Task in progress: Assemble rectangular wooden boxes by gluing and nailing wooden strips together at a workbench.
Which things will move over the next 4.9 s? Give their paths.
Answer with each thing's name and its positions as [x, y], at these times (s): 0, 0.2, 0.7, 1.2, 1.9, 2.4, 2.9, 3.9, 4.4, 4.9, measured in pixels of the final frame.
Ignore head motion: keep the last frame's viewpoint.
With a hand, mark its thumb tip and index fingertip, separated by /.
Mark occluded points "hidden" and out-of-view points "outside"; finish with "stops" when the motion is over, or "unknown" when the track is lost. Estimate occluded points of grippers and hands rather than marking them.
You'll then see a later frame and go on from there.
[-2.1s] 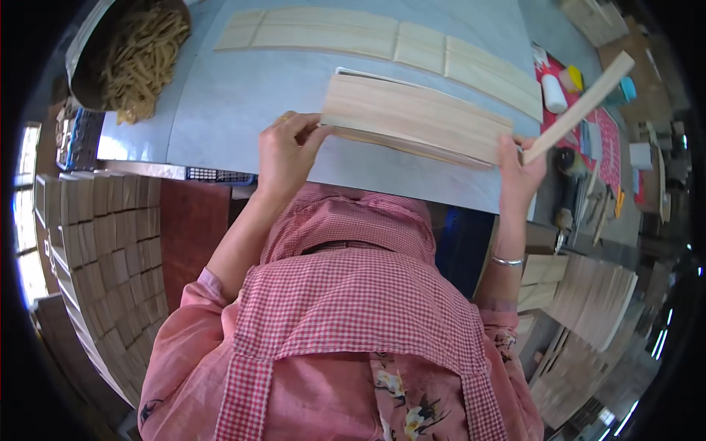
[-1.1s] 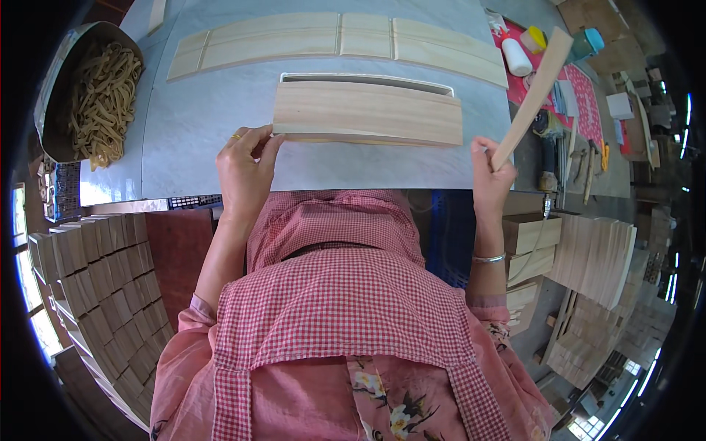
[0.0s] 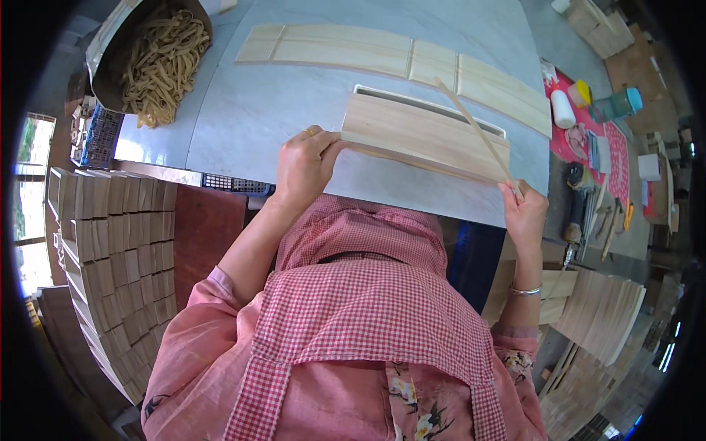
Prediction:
wide wooden panel: [426, 136] [425, 137] [425, 137] [425, 137] [425, 137] [425, 137] [425, 137] [424, 137] [419, 138] [466, 149]
narrow wooden slat: [478, 132] [491, 116] [443, 113] [432, 101] [428, 103] [430, 103] [428, 106] [429, 108] [427, 109] [476, 121]
left hand: [336, 145]/[334, 135] [331, 144]/[328, 125] [360, 98]/[366, 85] [346, 81]/[348, 77] [342, 84]/[345, 79] [348, 84]/[349, 82] [343, 90]/[342, 91] [340, 96]/[341, 97] [335, 100]/[338, 96] [445, 168]/[456, 127]
right hand: [502, 187]/[507, 189] [511, 190]/[516, 187] [515, 139]/[520, 130] [504, 129]/[502, 123] [502, 130]/[501, 124] [506, 127]/[502, 125] [506, 133]/[503, 132] [502, 146]/[500, 148] [499, 150]/[498, 145] [496, 191]/[498, 186]

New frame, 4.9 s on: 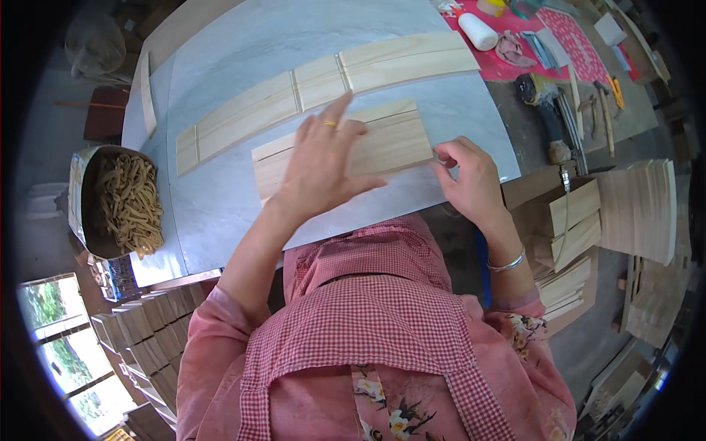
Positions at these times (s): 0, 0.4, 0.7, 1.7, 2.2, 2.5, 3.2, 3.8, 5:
wide wooden panel: [381, 146] [304, 167] [297, 164] [303, 158] [303, 156] [300, 157] [301, 156] [300, 157] [298, 162]
narrow wooden slat: [375, 112] [301, 138] [301, 137] [312, 133] [312, 130] [310, 130] [312, 129] [310, 129] [305, 136]
left hand: [372, 174]/[357, 133] [395, 171]/[384, 134] [391, 172]/[382, 136] [390, 175]/[380, 138] [389, 175]/[381, 138] [389, 176]/[391, 122] [390, 176]/[395, 118] stops
right hand: [442, 163]/[441, 157] [435, 163]/[441, 166] [434, 164]/[440, 167] [430, 168]/[436, 173] [419, 142]/[421, 131] [409, 141]/[415, 122] [409, 140]/[414, 118] [403, 142]/[412, 113] [427, 138]/[416, 117]

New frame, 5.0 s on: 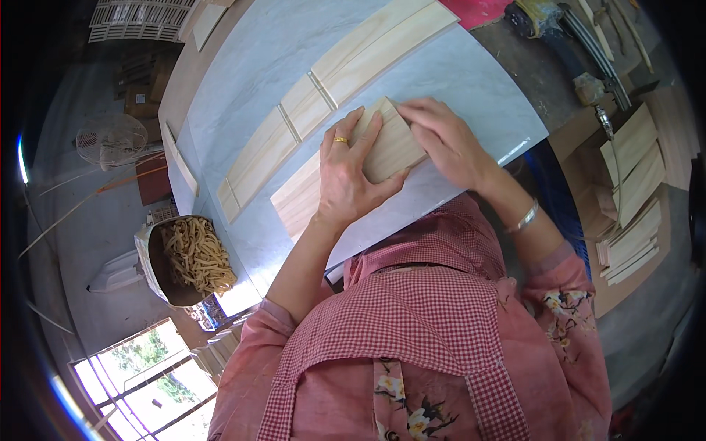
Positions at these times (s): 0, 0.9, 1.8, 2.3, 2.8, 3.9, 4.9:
wide wooden panel: [304, 198] [316, 195] [317, 192] [313, 193] [340, 189] stops
narrow wooden slat: [298, 176] [305, 168] [308, 169] [304, 170] [329, 155] stops
yellow pneumatic nail gun: [557, 39] [557, 39] [557, 39] [552, 24] [528, 114] [479, 165] [452, 114]
left hand: [399, 174]/[382, 117] [403, 170]/[385, 114] [406, 172]/[385, 115] [404, 167]/[382, 115] [412, 155]/[384, 108] stops
right hand: [419, 131]/[400, 111] [438, 130]/[436, 127] [539, 75]/[540, 47] [559, 64]/[566, 45] [529, 154]/[540, 139] [470, 195]/[494, 178] [452, 153]/[473, 150]

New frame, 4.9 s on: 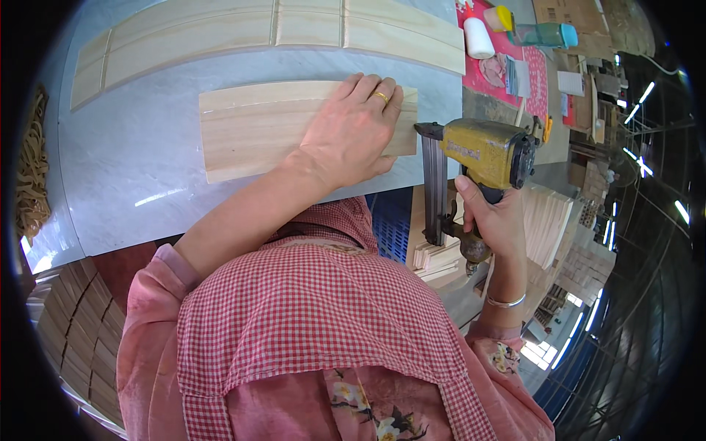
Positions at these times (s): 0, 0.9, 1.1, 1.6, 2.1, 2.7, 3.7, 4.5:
wide wooden panel: [281, 132] [282, 134] [283, 134] [292, 129] [336, 117] [343, 117] [341, 116] [333, 119]
narrow wooden slat: [296, 89] [297, 92] [298, 92] [290, 88] [343, 79] [345, 78] [344, 84] [333, 85]
rectangular wooden box frame: hidden hidden hidden hidden [347, 149] hidden [281, 140] [277, 140]
yellow pneumatic nail gun: [479, 160] [479, 110] [481, 113] [502, 155] [462, 176] [460, 172] [375, 195] [378, 200]
right hand: [459, 179]/[463, 181] [466, 132]/[469, 137] [465, 134]/[466, 139] [481, 170]/[482, 170] [444, 195]/[448, 197] [438, 196]/[441, 198] [363, 231]/[371, 201] [359, 233]/[372, 215]

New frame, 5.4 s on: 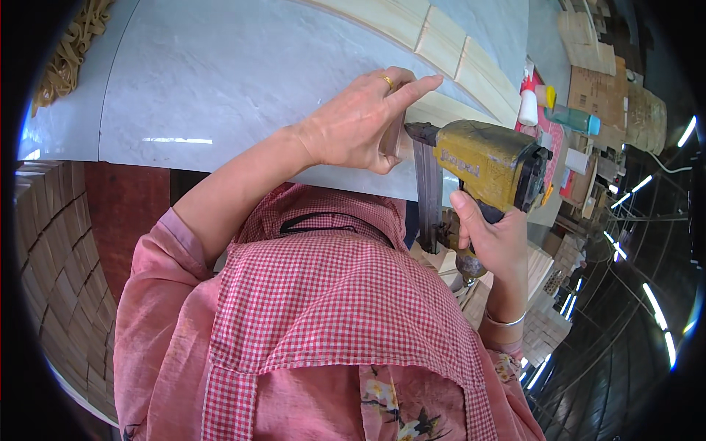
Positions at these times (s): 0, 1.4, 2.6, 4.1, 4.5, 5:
wide wooden panel: [436, 115] [414, 138] [461, 146] [316, 45] [322, 61] hidden
narrow wooden slat: [450, 103] [408, 95] [465, 111] hidden hidden hidden
rectangular wooden box frame: [393, 135] [389, 141] [372, 110] [318, 43] [320, 65] hidden
yellow pneumatic nail gun: [483, 168] [491, 123] [521, 147] [506, 164] hidden hidden
left hand: [386, 143]/[438, 79] [399, 102]/[382, 100] [433, 160]/[456, 115] [265, 53]/[272, 54] [265, 122]/[258, 73] unknown
right hand: [455, 196]/[460, 183] [476, 151]/[480, 145] [512, 164]/[512, 168] [498, 181]/[516, 174] [517, 177]/[526, 171] [510, 129]/[519, 126]

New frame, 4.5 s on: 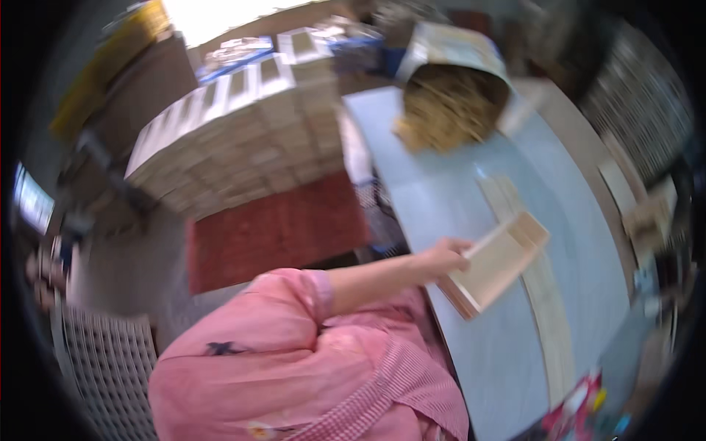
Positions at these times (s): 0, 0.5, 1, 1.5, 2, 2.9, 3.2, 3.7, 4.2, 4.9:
wide wooden panel: [496, 265] [259, 35] hidden hidden hidden hidden hidden hidden hidden hidden
rectangular wooden box frame: [494, 266] [261, 37] hidden hidden hidden hidden hidden hidden hidden hidden
long grooved wooden strip: [532, 287] [532, 287] [532, 287] [543, 308] [534, 301] [548, 315] [549, 307] [513, 316] stops
left hand: [456, 265]/[470, 248] [252, 60]/[245, 52] [229, 75]/[226, 73] [282, 65]/[277, 54] [496, 216]/[525, 211] [485, 237]/[482, 233] [496, 250]/[508, 245] [498, 278]/[506, 263] [491, 283]/[506, 252] [463, 285]/[506, 255]
right hand: outside [553, 406]/[562, 406] [543, 393]/[554, 386] [545, 391]/[562, 377] [534, 392]/[546, 383] [545, 398]/[548, 399] [524, 375]/[526, 369] [497, 345]/[503, 341] [502, 350]/[524, 338] [506, 386]/[547, 357]

